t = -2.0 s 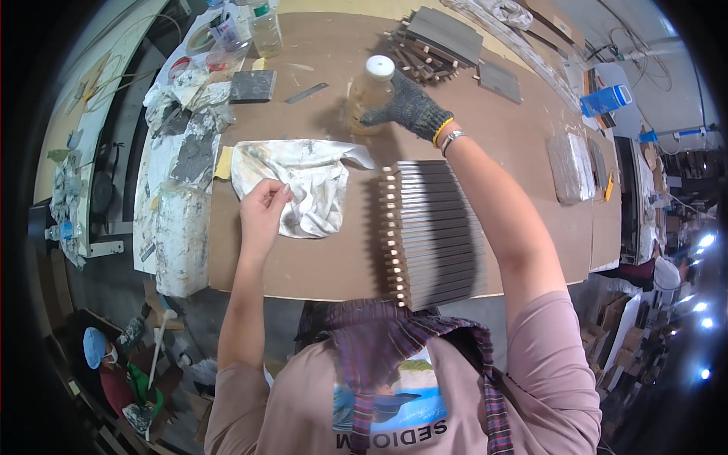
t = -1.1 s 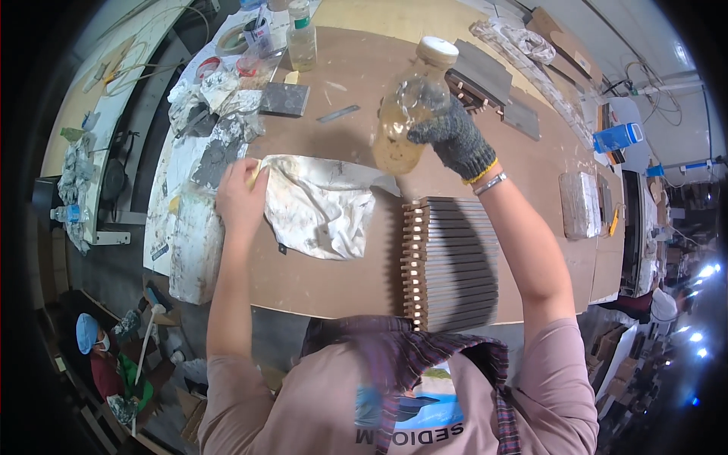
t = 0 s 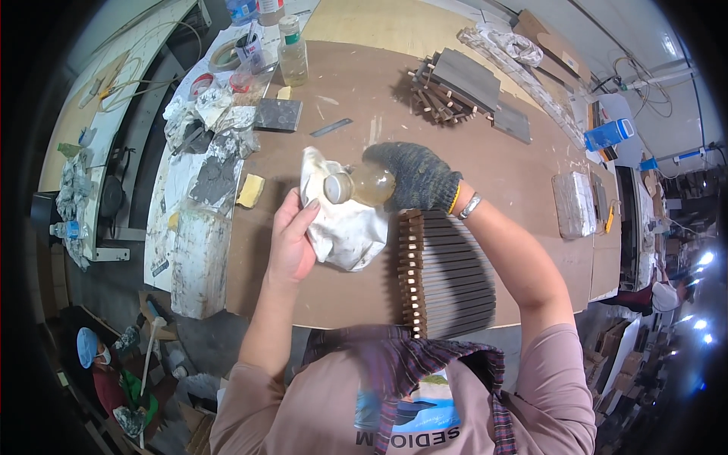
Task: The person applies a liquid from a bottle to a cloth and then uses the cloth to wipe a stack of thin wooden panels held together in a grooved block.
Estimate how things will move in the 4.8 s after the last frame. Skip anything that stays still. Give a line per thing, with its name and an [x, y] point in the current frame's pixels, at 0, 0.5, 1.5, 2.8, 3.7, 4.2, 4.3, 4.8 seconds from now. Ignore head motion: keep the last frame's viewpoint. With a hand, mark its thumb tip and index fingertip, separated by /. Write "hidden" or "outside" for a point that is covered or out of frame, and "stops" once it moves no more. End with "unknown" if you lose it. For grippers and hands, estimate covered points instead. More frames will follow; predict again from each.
white-capped bottle of yellow liquid: [364, 185] [369, 168] [378, 158] [423, 135] stops
stained white cloth: [340, 221] [343, 217] [349, 212] [444, 217] [436, 219] [443, 222] stops
left hand: [315, 197]/[324, 178] [311, 190]/[327, 178] [318, 185]/[335, 173] [445, 255]/[467, 247] [437, 249]/[451, 237] [456, 246]/[471, 235] [446, 248]/[462, 237] [445, 237]/[463, 227]
right hand: [388, 204]/[367, 156] [398, 167]/[388, 147] [397, 170]/[395, 140] [463, 218]/[461, 198] [459, 219]/[457, 197] stops

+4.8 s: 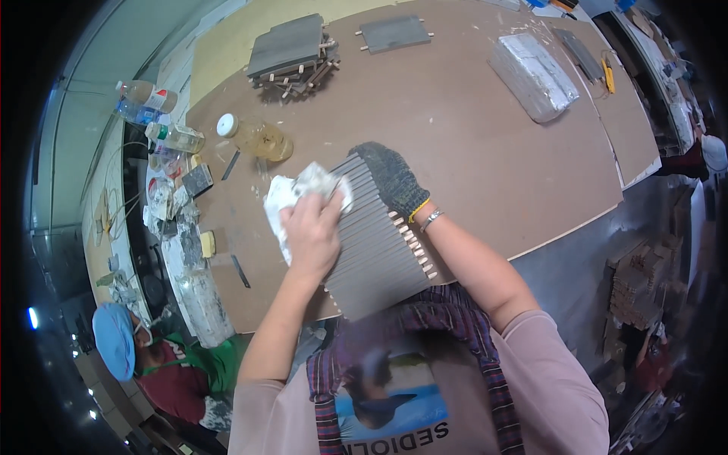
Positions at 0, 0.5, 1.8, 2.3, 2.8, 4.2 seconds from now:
stained white cloth: [303, 201] [307, 187] [325, 206] [309, 209] [300, 219] [280, 211]
left hand: [332, 211]/[343, 192] [332, 197]/[345, 179] [358, 237]/[371, 213] [330, 253]/[346, 229] [327, 254]/[339, 229] [287, 223]/[289, 207]
right hand: [367, 172]/[355, 153] [366, 175]/[353, 155] [375, 191]/[371, 162] [382, 183]/[377, 159] [379, 185]/[374, 161] [365, 164]/[357, 154]

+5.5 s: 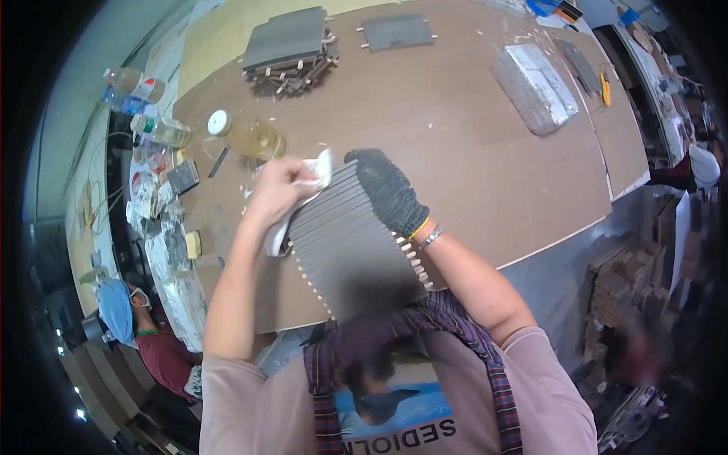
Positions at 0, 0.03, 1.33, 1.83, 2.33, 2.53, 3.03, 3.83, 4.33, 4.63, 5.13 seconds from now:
stained white cloth: [291, 197] [289, 198] [299, 220] [309, 208] [301, 223] [318, 222] [271, 254] [295, 232] [301, 228] stops
left hand: [314, 191]/[311, 183] [317, 189]/[313, 182] [351, 233]/[348, 228] [360, 224]/[358, 219] [356, 254]/[355, 251] [370, 248]/[367, 242] [317, 256]/[314, 244] [359, 234]/[363, 233] [358, 234]/[365, 232] [359, 235]/[365, 233] [353, 240]/[367, 225]
right hand: [365, 179]/[352, 159] [364, 179]/[352, 160] [373, 196]/[365, 168] [371, 194]/[362, 168] [371, 194]/[365, 166] [371, 193]/[362, 168] [375, 190]/[368, 163] [378, 193]/[374, 163] [376, 194]/[368, 166] stops

